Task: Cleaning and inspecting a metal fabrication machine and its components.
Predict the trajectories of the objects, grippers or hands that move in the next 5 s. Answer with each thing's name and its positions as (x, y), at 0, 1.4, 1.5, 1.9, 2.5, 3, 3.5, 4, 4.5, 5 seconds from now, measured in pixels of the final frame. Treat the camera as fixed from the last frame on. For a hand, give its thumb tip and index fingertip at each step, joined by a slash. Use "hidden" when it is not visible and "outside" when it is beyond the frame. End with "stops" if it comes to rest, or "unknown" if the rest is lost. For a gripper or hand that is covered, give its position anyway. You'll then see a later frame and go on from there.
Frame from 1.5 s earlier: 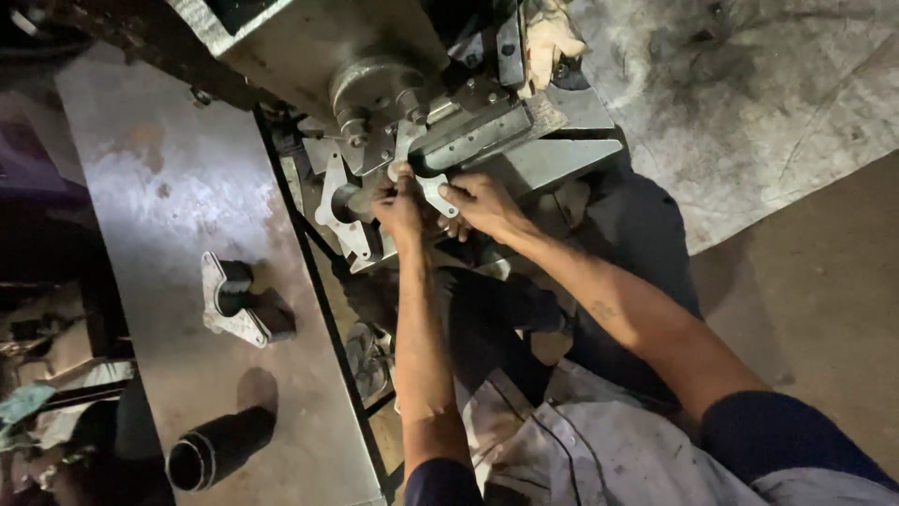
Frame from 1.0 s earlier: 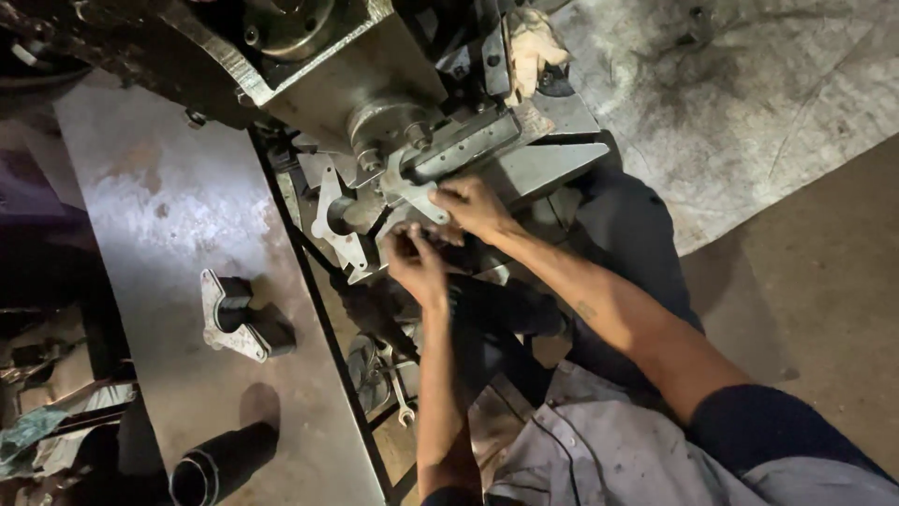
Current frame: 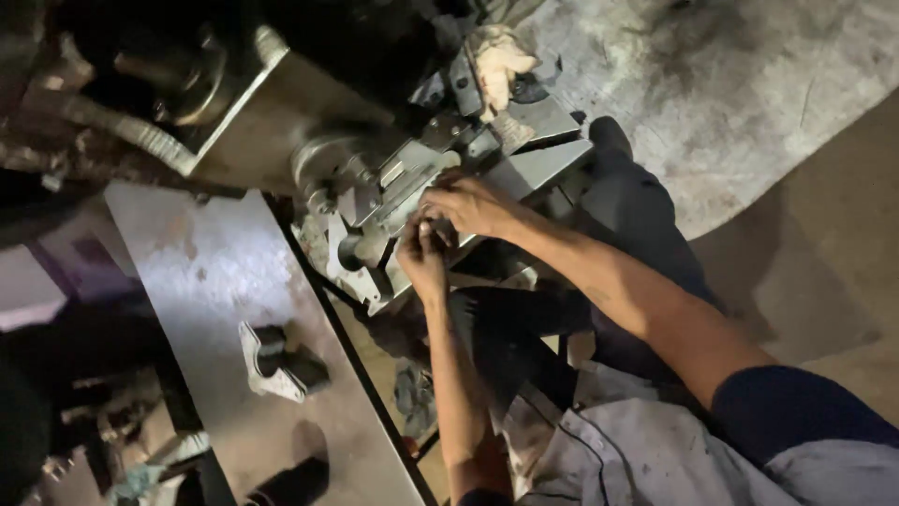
flat V-shaped metal plate: (412, 171) (408, 142) (427, 103) hidden hidden hidden hidden hidden hidden hidden
flat V-shaped metal plate: (337, 267) (360, 245) (373, 242) (367, 218) (376, 219) (371, 220) (388, 191) (395, 181) (395, 174) (405, 174)
left hand: (426, 221)/(429, 209) (353, 260)/(355, 267) (367, 251)/(360, 257) (364, 220)/(369, 235) (377, 241)/(389, 248) (397, 266)/(385, 263) (367, 230)/(361, 230) (416, 241)/(416, 234) (328, 282)/(314, 280) (328, 269)/(317, 288)
right hand: (438, 208)/(424, 206) (437, 156)/(424, 147) (462, 112)/(451, 109) (403, 220)/(405, 227) (407, 233)/(409, 241) (400, 226)/(404, 227) (421, 189)/(410, 194) (421, 214)/(407, 213) (418, 214)/(407, 209) (412, 194)/(405, 155)

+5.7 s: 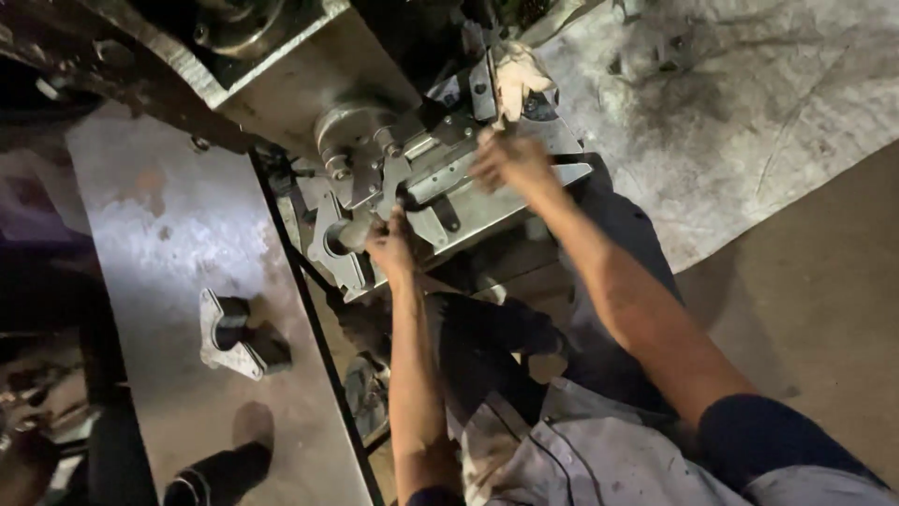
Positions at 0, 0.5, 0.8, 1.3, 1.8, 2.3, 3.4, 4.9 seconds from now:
flat V-shaped metal plate: (393, 197) (394, 195) (386, 192) (408, 190) (408, 198) (449, 143) (436, 154) (668, 4)
left hand: (393, 203)/(396, 224) (392, 200)/(397, 224) (405, 232)/(408, 237) (383, 213)/(372, 195) (416, 214)/(412, 207) (453, 227)/(446, 211) (462, 250)/(463, 244) (518, 267)/(523, 256)
right hand: (482, 131)/(477, 155) (426, 210)/(436, 211) (419, 197)/(423, 201) (440, 168)/(436, 181) (432, 232)/(426, 230) (454, 195)/(447, 189) (458, 196)/(441, 195) (624, 50)/(644, 35)

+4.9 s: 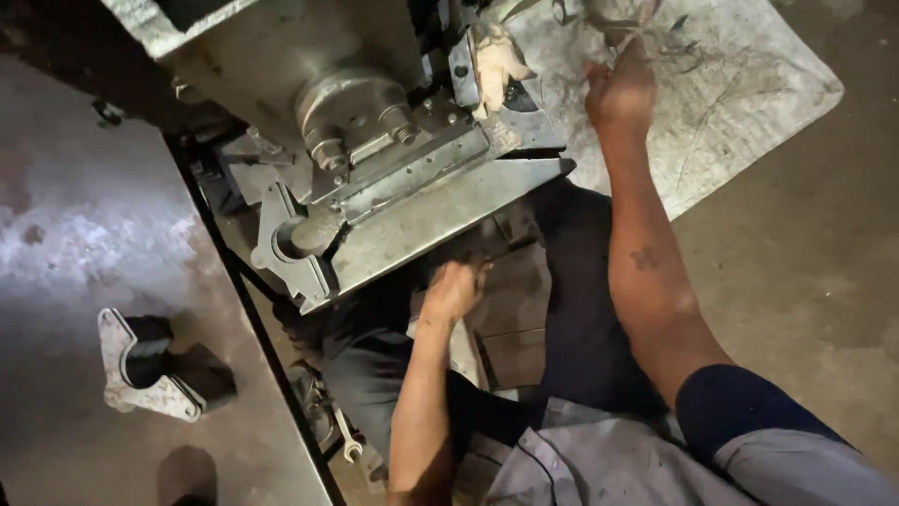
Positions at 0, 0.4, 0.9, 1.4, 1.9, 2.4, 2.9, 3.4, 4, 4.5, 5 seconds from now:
cream cleaning rag: (497, 67) (492, 65) (485, 72) (520, 79) (468, 225) (475, 216) (409, 210) (430, 190) (363, 238) (639, 100) (368, 232)
left hand: (485, 274)/(488, 263) (495, 278)/(492, 270) (502, 276)/(493, 271) (508, 271)/(500, 258) (461, 235)/(452, 212) (451, 240)/(441, 214) (430, 264)/(417, 254) (400, 271)/(396, 263) (377, 280)/(375, 274) (375, 282)/(371, 274) (366, 288)/(361, 282)
right hand: (591, 67)/(609, 55) (496, 90)/(500, 49) (490, 91)/(500, 65) (552, 77)/(540, 54) (494, 236)/(484, 207) (509, 220)/(503, 205) (449, 236)/(438, 201) (469, 193)/(440, 188) (412, 262)/(383, 247) (653, 126)/(633, 98) (400, 275)/(379, 249)

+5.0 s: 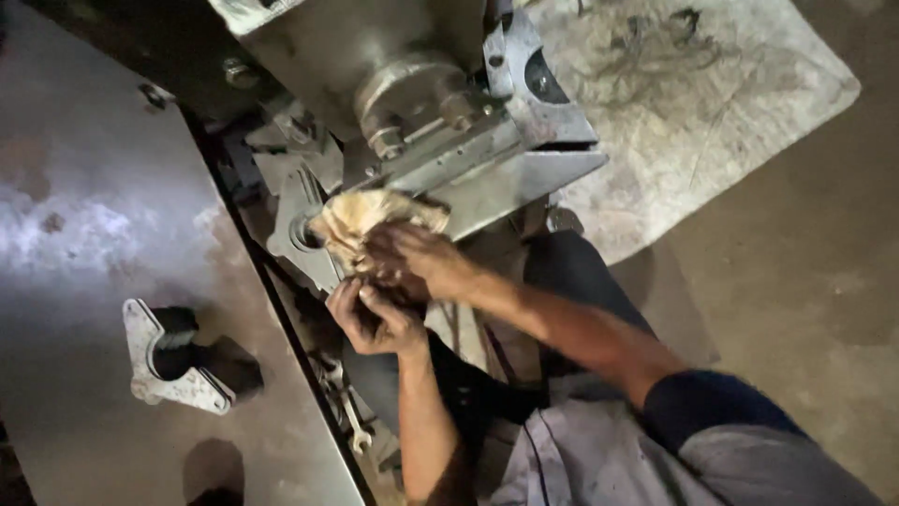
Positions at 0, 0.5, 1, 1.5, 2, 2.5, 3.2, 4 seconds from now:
cream cleaning rag: (365, 225) (668, 143) (572, 125) (476, 106) (463, 140) (449, 177) (419, 137) (501, 121)
left hand: (366, 288)/(361, 281) (364, 284)/(360, 273) (379, 277)/(377, 267) (384, 268)/(381, 260) (382, 267)/(380, 259) (377, 271)/(375, 263) (371, 282)/(368, 274) (365, 283)/(361, 274)
right hand: (396, 271)/(375, 242) (677, 159)/(680, 133) (474, 78)/(476, 59) (463, 148)/(441, 120) (492, 124)/(469, 104) (467, 205)/(444, 175) (359, 124)/(357, 93) (507, 146)/(497, 116)

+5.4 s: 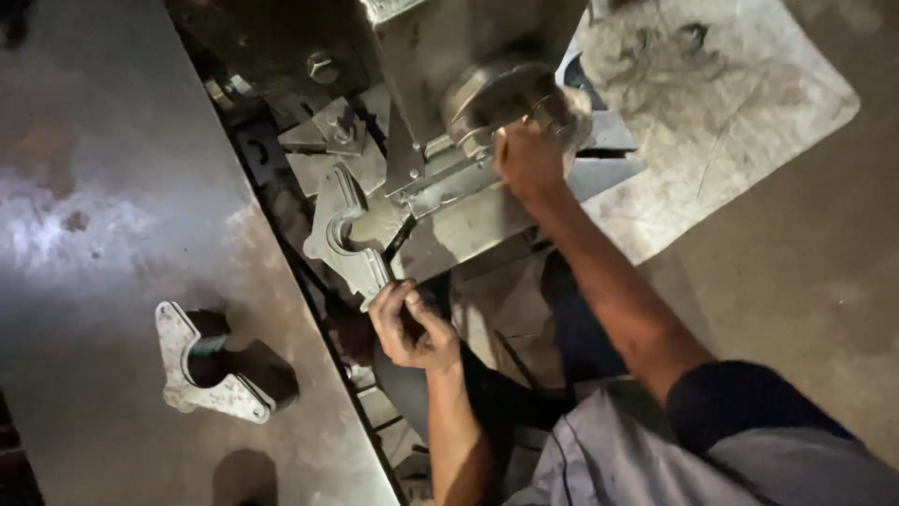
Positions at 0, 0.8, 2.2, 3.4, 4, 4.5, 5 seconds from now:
cream cleaning rag: (565, 118) (530, 156) (447, 166) (498, 192) (476, 176) (475, 162) (515, 189)
left hand: (410, 298)/(408, 292) (411, 287)/(408, 280) (412, 289)/(412, 282) (407, 294)/(406, 287) (410, 285)/(408, 276) (424, 282)/(425, 275) (404, 293)/(404, 285)
right hand: (500, 141)/(510, 146) (462, 161)/(465, 153) (478, 188)/(440, 166) (507, 188)/(478, 156) (478, 198)/(464, 158) (456, 187)/(447, 167) (505, 250)/(482, 241)

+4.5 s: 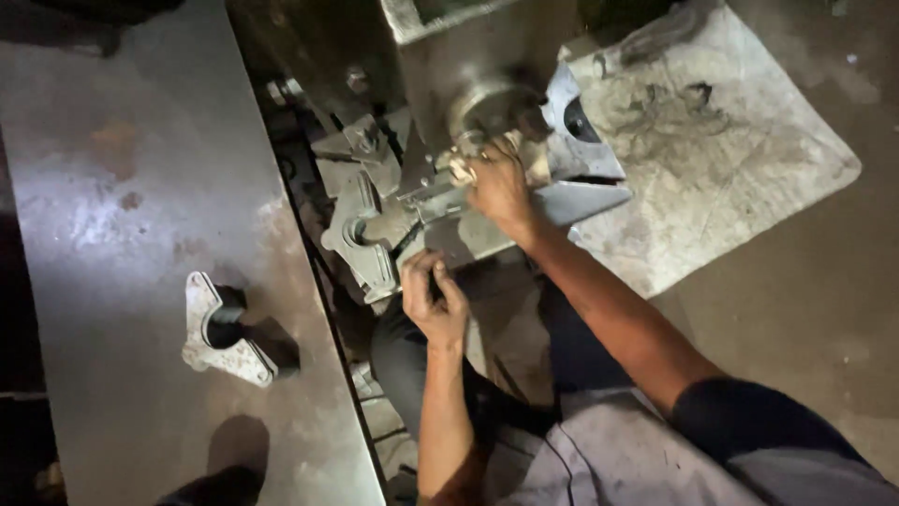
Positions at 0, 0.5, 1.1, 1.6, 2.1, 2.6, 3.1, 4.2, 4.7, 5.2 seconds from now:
cream cleaning rag: (494, 159) (529, 185) (518, 163) (493, 159) (514, 165) (455, 195) (479, 257) (630, 104) (571, 127) (571, 115)
left hand: (435, 262)/(437, 256) (416, 271)/(417, 264) (426, 264)/(428, 258) (434, 265)/(436, 258) (426, 264)/(428, 258) (421, 262)/(421, 257) (411, 264)/(410, 257) (415, 256)/(414, 249) stops
right hand: (474, 182)/(468, 162) (516, 243)/(494, 232) (453, 185)/(464, 151) (439, 187)/(434, 169) (451, 190)/(452, 162) (451, 237)/(423, 219) (514, 282)/(503, 280) (662, 91)/(672, 72) (569, 88)/(566, 80) (573, 76)/(575, 79)

